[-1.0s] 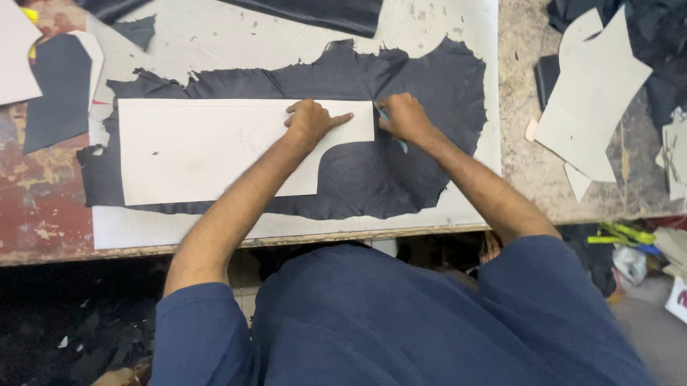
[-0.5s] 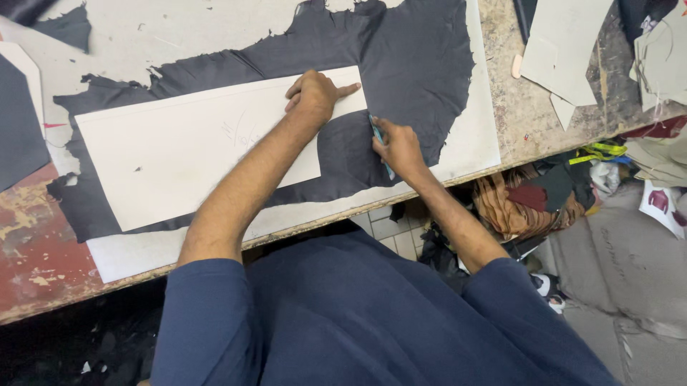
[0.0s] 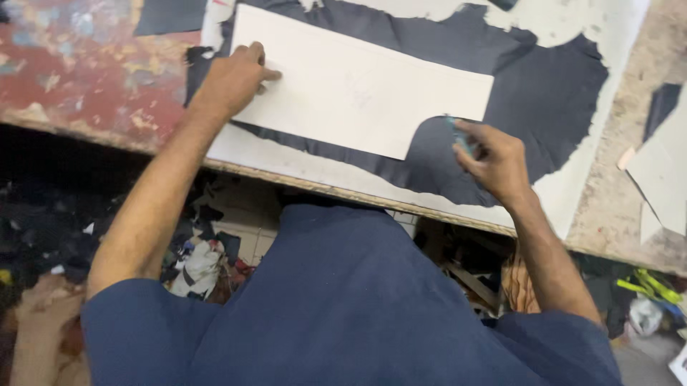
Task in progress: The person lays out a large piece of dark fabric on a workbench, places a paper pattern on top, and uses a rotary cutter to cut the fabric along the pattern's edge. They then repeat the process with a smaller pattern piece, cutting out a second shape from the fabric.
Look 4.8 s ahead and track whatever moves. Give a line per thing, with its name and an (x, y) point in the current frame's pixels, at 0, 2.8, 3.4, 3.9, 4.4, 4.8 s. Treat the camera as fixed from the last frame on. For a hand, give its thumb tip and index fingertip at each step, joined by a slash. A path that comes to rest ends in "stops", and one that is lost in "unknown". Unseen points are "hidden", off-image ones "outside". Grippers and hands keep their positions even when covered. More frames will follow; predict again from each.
teal cutting knife: (462, 137) hidden (483, 121) (374, 28) (312, 14) (269, 5)
right hand: (455, 146)/(456, 121) (436, 101)/(415, 109) (497, 128)/(480, 119) (380, 36)/(371, 20) (240, 97)/(230, 97) (270, 50)/(261, 51)

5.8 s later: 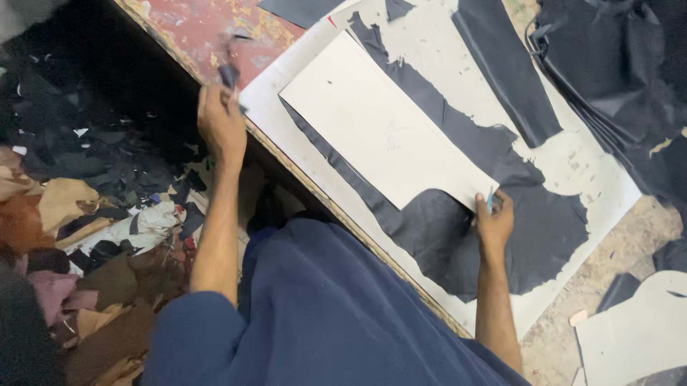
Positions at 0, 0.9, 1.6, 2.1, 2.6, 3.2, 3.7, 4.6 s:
teal cutting knife: (491, 202) hidden (543, 138) (578, 170) (473, 186) (400, 123) (403, 132) (474, 227)
long white paper pattern with curved notch: (378, 127) outside outside stops
long dark fabric panel: (505, 70) (505, 70) (501, 79) (437, 64) (354, 77) (284, 88) (319, 114) (368, 150)
left hand: (236, 98)/(229, 100) (294, 128)/(292, 118) (337, 97)/(342, 88) (544, 102)/(593, 82) unknown
right hand: (478, 197)/(495, 192) outside (534, 129)/(547, 138) (566, 142)/(554, 142) (437, 183)/(437, 181) (381, 128)/(392, 120) (386, 131)/(402, 126) (477, 216)/(465, 221)

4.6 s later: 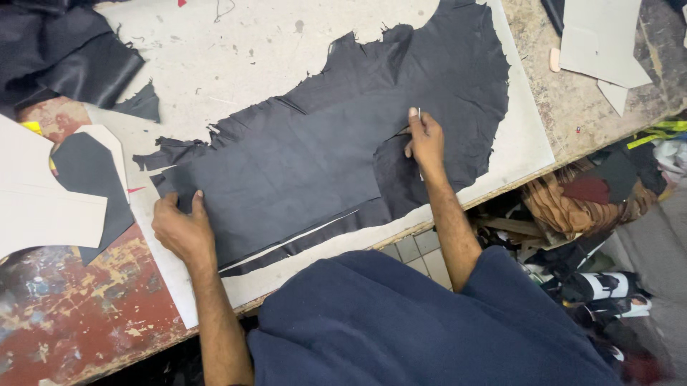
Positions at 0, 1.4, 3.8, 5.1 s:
teal cutting knife: (420, 124) (531, 90) (547, 91) (547, 91)
long dark fabric panel: (290, 174) (322, 161) outside hidden
long dark fabric panel: (290, 182) (344, 160) outside hidden
left hand: (200, 195)/(176, 199) (277, 168)/(255, 172) outside (358, 219)/(325, 225)
right hand: (409, 112)/(407, 123) (512, 101)/(514, 84) (543, 62)/(542, 36) (489, 61)/(492, 40)

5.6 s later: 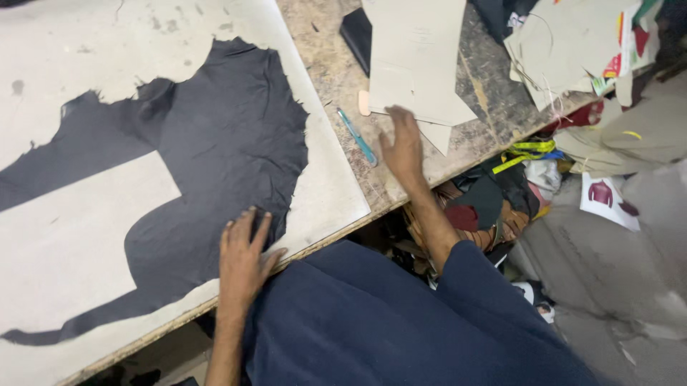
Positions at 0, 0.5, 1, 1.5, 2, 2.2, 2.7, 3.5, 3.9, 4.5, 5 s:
teal cutting knife: (357, 137) (357, 137) (357, 137) (357, 137) (357, 137) (357, 137) (357, 137) (357, 137) (357, 137) (357, 137) (349, 121)
large pointed cardboard pattern: (416, 48) (418, 42) (434, 36) (536, 37) (479, 83) stops
small chevron paper pattern: (437, 136) (437, 136) (437, 136) (437, 136) (443, 117) (431, 75) (161, 257) (168, 250) (171, 249) (170, 243) (169, 254)
left hand: (281, 249)/(265, 216) (260, 244)/(275, 213) (282, 227)/(274, 215) (276, 232)/(276, 217) (197, 252)/(151, 247) (162, 284)/(116, 279) (173, 284)/(143, 268) (199, 284)/(170, 264) (200, 284)/(173, 264) (221, 259)/(195, 254) (216, 249)/(208, 209)
right hand: (381, 132)/(387, 109) (408, 121)/(452, 97) (467, 94)/(478, 81) (484, 94)/(536, 66) (458, 116)/(478, 92) (462, 88)/(482, 70) (182, 214)/(167, 201) (247, 258)/(242, 245) (247, 258)/(244, 247) (243, 259)/(239, 250) (353, 133)/(348, 116)

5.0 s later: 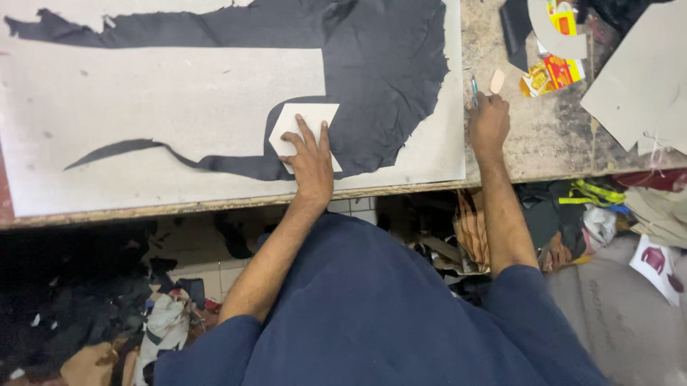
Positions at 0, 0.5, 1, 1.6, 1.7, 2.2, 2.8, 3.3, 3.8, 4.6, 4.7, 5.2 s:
teal cutting knife: (474, 93) (491, 60) (281, 106) (255, 51) (262, 5) (302, 89) (322, 32) (311, 99) (313, 97) (316, 95) (317, 96) (375, 101)
left hand: (313, 161)/(323, 122) (325, 155)/(321, 118) (336, 154)/(323, 139) (333, 159)/(327, 133) (332, 157)/(325, 131) (332, 156)/(321, 142) (323, 154)/(315, 123) (317, 147)/(311, 119) (314, 144)/(305, 118) (312, 144)/(311, 124) (309, 139)/(309, 116) (308, 140)/(317, 108)
right hand: (473, 105)/(476, 88) (478, 64)/(483, 47) (292, 152)/(283, 152) (277, 103)/(266, 103) (270, 63)/(257, 66) (294, 128)/(280, 126) (309, 75)/(297, 73) (305, 98)/(302, 92) (289, 110)/(278, 108) (300, 99)/(295, 95) (299, 98)/(293, 96) (365, 105)/(355, 101)

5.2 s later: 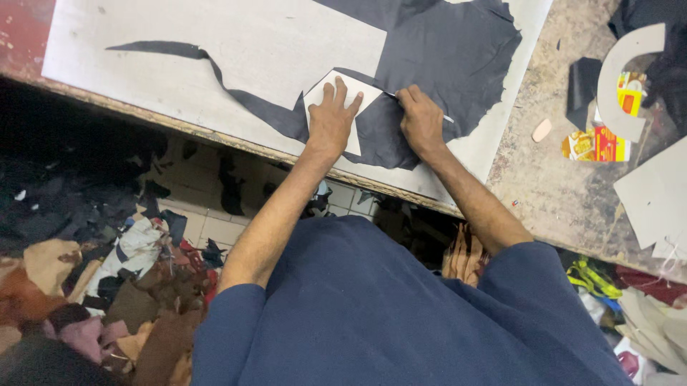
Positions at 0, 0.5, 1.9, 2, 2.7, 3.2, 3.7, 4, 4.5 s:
teal cutting knife: (419, 105) (384, 109) hidden hidden hidden (339, 142) (382, 141) (425, 155) (408, 141)
small chevron paper pattern: (337, 107) (337, 107) (337, 107) (337, 107) (337, 107) (337, 107) (362, 105) (401, 134) (393, 125)
thin dark fabric strip: (218, 73) (218, 73) (218, 73) (218, 73) (218, 73) (222, 81) (193, 30) stops
dark chevron fabric piece: hidden hidden hidden hidden hidden hidden (322, 116) (346, 121) (287, 61)
left hand: (341, 119)/(361, 91) (336, 141)/(379, 99) (317, 122)/(346, 99) (319, 123)/(342, 100) (311, 126)/(340, 98) (276, 116)/(271, 107) (311, 96)/(300, 82) (333, 112)/(325, 102) (358, 133)/(368, 117)
right hand: (407, 105)/(399, 97) (379, 112)/(385, 110) (346, 153)/(337, 141) (329, 145)/(325, 138) (372, 161)/(364, 152) (331, 149)/(359, 121) (370, 134)/(382, 128) (415, 162)/(432, 136) (402, 149)/(408, 129)

